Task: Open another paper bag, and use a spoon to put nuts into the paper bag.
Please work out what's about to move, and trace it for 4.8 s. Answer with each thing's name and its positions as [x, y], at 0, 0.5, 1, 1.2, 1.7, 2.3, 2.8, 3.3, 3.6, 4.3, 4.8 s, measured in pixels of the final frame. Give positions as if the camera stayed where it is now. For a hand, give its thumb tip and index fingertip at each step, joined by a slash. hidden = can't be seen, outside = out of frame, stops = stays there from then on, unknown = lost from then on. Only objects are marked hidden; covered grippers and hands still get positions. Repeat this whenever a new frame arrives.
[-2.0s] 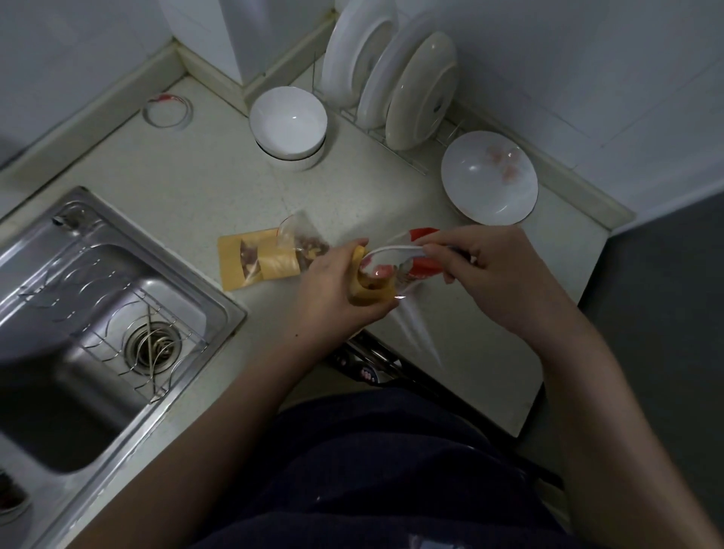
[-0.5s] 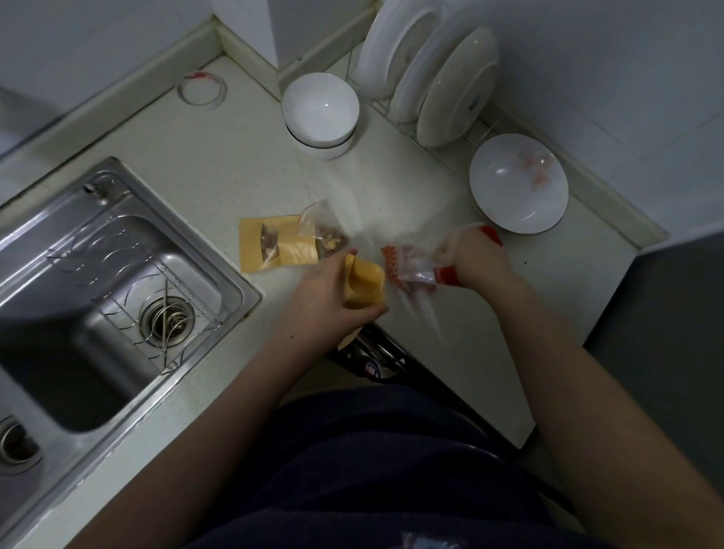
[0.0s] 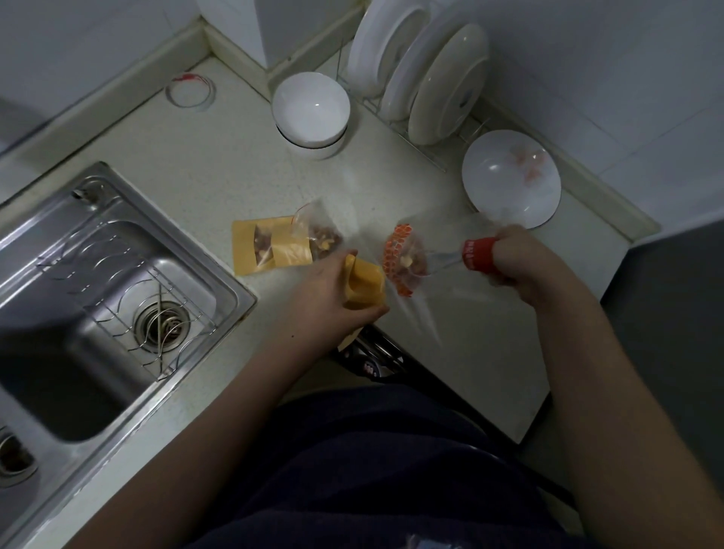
white ceramic spoon with red pattern: [441, 260] [464, 246] [466, 231] [453, 233] [435, 232] hidden hidden [409, 256] [433, 276] [469, 276] [482, 263]
brown paper pouch: [362, 290] [371, 289] [375, 284] [380, 281] [379, 274] [358, 281] [346, 286] [344, 286] [354, 287] [365, 297] [365, 300]
clear nut bag with red label: [441, 251] [424, 246] [406, 238] [416, 237] [416, 237] [401, 243] [394, 252] [414, 249] [438, 274] [453, 283] [438, 281]
left hand: [389, 307]/[357, 248] [398, 306]/[371, 252] [401, 303]/[374, 243] [406, 298]/[379, 236] [406, 293]/[377, 231] [387, 296]/[348, 238] [376, 300]/[335, 242] [372, 301]/[333, 245] [379, 303]/[342, 246] [391, 315]/[361, 255] [391, 319]/[359, 257]
right hand: [483, 252]/[479, 250] [484, 232]/[473, 244] [506, 218]/[496, 239] [497, 216]/[485, 240] [461, 221]/[454, 228] [411, 244]/[423, 255] [407, 240]/[404, 256] [422, 247]/[422, 256] [448, 268]/[453, 281] [496, 259]/[493, 281] [519, 251]/[505, 266]

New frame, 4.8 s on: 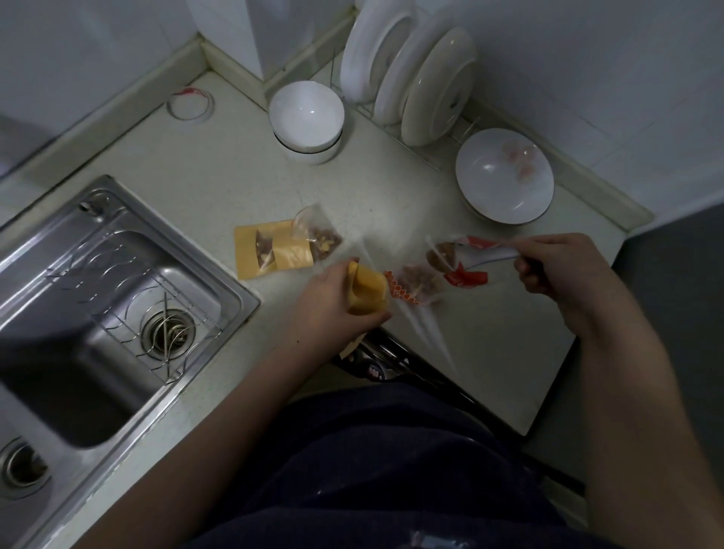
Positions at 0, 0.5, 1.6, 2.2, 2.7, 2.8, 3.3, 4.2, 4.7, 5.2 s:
white ceramic spoon with red pattern: [477, 255] [483, 253] [467, 254] [428, 266] [459, 242] [442, 248] [419, 264] [428, 271] [454, 271] [457, 276]
brown paper pouch: [365, 295] [377, 300] [388, 294] [392, 289] [376, 286] [374, 285] [362, 288] [359, 288] [367, 288] [372, 290]
clear nut bag with red label: [436, 274] [433, 269] [425, 269] [425, 269] [425, 269] [425, 269] [414, 264] [434, 258] [458, 269] [468, 276]
left hand: [391, 312]/[358, 254] [403, 318]/[373, 256] [412, 315]/[384, 249] [426, 307]/[391, 242] [404, 302]/[369, 242] [404, 301]/[367, 241] [388, 303]/[351, 245] [386, 304]/[352, 245] [393, 303]/[362, 245] [396, 304]/[368, 246]
right hand: [513, 241]/[501, 256] [524, 246]/[517, 257] [508, 255]/[492, 259] [463, 260]/[444, 258] [484, 235]/[476, 238] [451, 250]/[447, 242] [439, 256]/[435, 262] [453, 267]/[443, 264] [487, 275]/[484, 268] [465, 275]/[476, 285]

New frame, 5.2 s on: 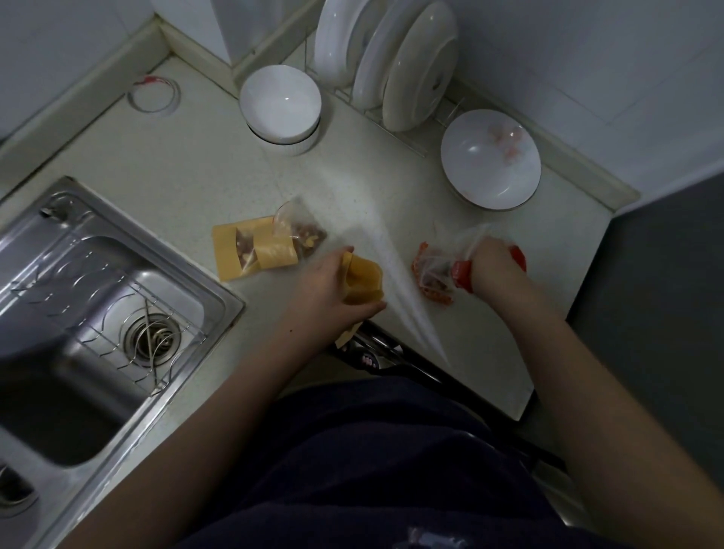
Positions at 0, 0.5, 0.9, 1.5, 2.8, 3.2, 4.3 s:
white ceramic spoon with red pattern: [447, 268] [445, 266] [441, 262] [442, 274] [453, 222] [451, 223] [388, 234]
brown paper pouch: [360, 289] [355, 289] [355, 288] [353, 288] [359, 280] [360, 274] [348, 267]
clear nut bag with red label: [458, 267] [456, 264] [434, 274] [446, 270] [401, 233] [397, 237] [397, 237]
left hand: [385, 302]/[353, 242] [382, 303]/[347, 243] [381, 304]/[346, 243] [380, 303]/[345, 242] [382, 297]/[355, 241] [385, 293]/[356, 233] [373, 279]/[336, 217]
right hand: [455, 266]/[466, 276] [471, 271]/[456, 262] [479, 252]/[477, 259] [469, 269]/[469, 261] [497, 210]/[476, 217] [496, 208]/[474, 214] [426, 205]/[414, 221]

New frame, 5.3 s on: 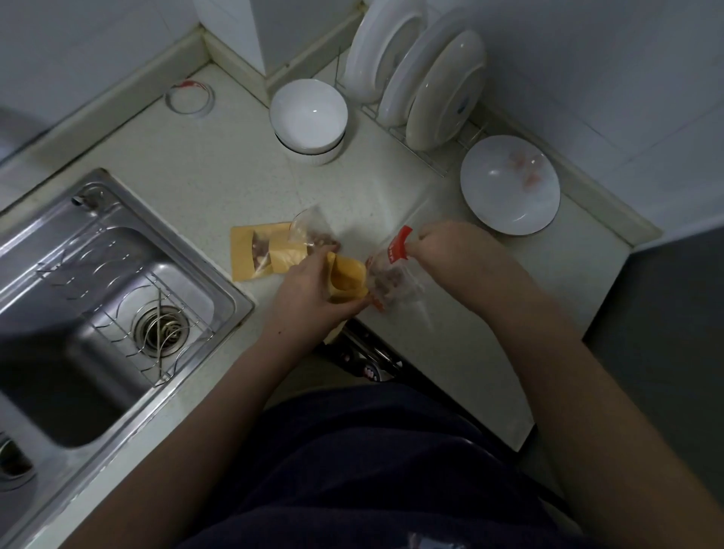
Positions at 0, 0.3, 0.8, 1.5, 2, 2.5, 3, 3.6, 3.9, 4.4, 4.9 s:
white ceramic spoon with red pattern: hidden hidden [412, 272] [436, 292] [501, 267] [500, 246] [452, 247] [417, 257] [468, 225] [411, 259] [404, 268]
brown paper pouch: [345, 286] [340, 289] [337, 293] [372, 317] [387, 316] [396, 313] [370, 295] [369, 293] [362, 299] [347, 308] [337, 309]
clear nut bag with red label: [396, 263] [393, 266] [415, 260] [451, 283] [456, 269] [438, 261] [413, 263] [413, 263] [413, 263] [402, 264] [404, 262]
left hand: [374, 299]/[338, 244] [368, 302]/[329, 246] [363, 305]/[327, 250] [391, 329]/[375, 295] [407, 323]/[399, 291] [420, 328]/[404, 270] [392, 308]/[361, 245] [393, 306]/[362, 241] [383, 311]/[356, 253] [368, 319]/[341, 263] [359, 317]/[330, 263]
right hand: [427, 251]/[411, 252] [411, 262]/[414, 271] [429, 260]/[428, 260] [458, 276]/[453, 284] [535, 253]/[523, 264] [547, 237]/[530, 242] [507, 229]/[483, 236] [452, 242]/[437, 235] [525, 204]/[507, 207] [437, 252]/[431, 257] [418, 266]/[423, 267]

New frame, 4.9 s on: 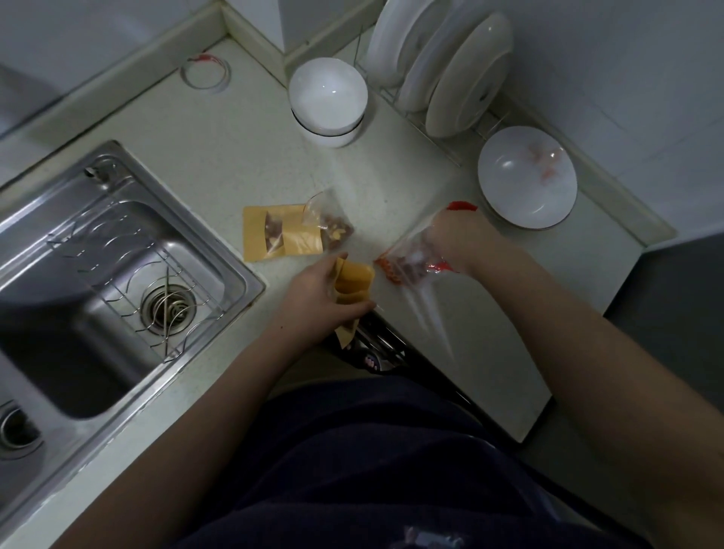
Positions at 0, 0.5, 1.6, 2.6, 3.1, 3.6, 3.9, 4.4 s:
white ceramic spoon with red pattern: [419, 255] [429, 262] [523, 254] [459, 238] [477, 202] [510, 216] [523, 218] [560, 243]
brown paper pouch: [352, 292] [366, 307] [409, 301] [401, 263] [370, 233] [366, 204] [362, 202] [360, 210]
clear nut bag with red label: [419, 249] [437, 244] [464, 246] [438, 244] stops
left hand: [374, 301]/[346, 246] [388, 320]/[373, 272] [432, 314]/[423, 265] [426, 279]/[405, 217] [399, 243]/[362, 195] [375, 221]/[359, 188] [362, 229]/[342, 185] [389, 279]/[401, 279]
right hand: [433, 254]/[438, 255] [447, 249]/[450, 259] [571, 247]/[556, 252] [503, 228]/[494, 260] [533, 212]/[511, 211] [558, 235]/[540, 227] [569, 240]/[551, 235] [603, 271]/[588, 265]

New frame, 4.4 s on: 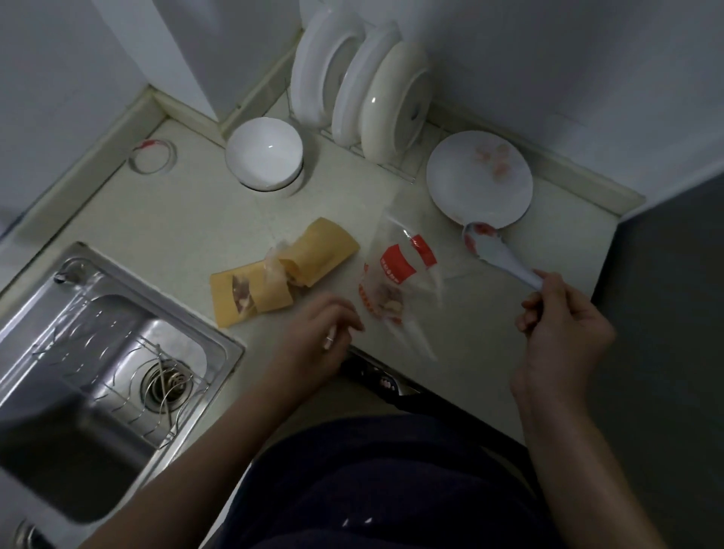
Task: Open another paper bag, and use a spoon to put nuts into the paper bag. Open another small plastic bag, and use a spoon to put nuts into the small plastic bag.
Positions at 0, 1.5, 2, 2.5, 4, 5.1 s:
white ceramic spoon with red pattern: [502, 256] [556, 364] [558, 358] [577, 364] [553, 352] [569, 377]
small empty clear plastic bag: hidden [478, 289] [543, 277] [528, 307] [499, 348] [516, 339]
left hand: [347, 326]/[358, 324] [480, 305]/[472, 299] [544, 290]/[540, 261] [537, 316]/[533, 315] [516, 315]/[508, 330] [535, 352]/[534, 297]
right hand: [551, 275]/[532, 274] [609, 338]/[584, 338] [541, 325]/[546, 303] [535, 324]/[543, 323] [523, 323]/[525, 336] [547, 328]/[556, 347]

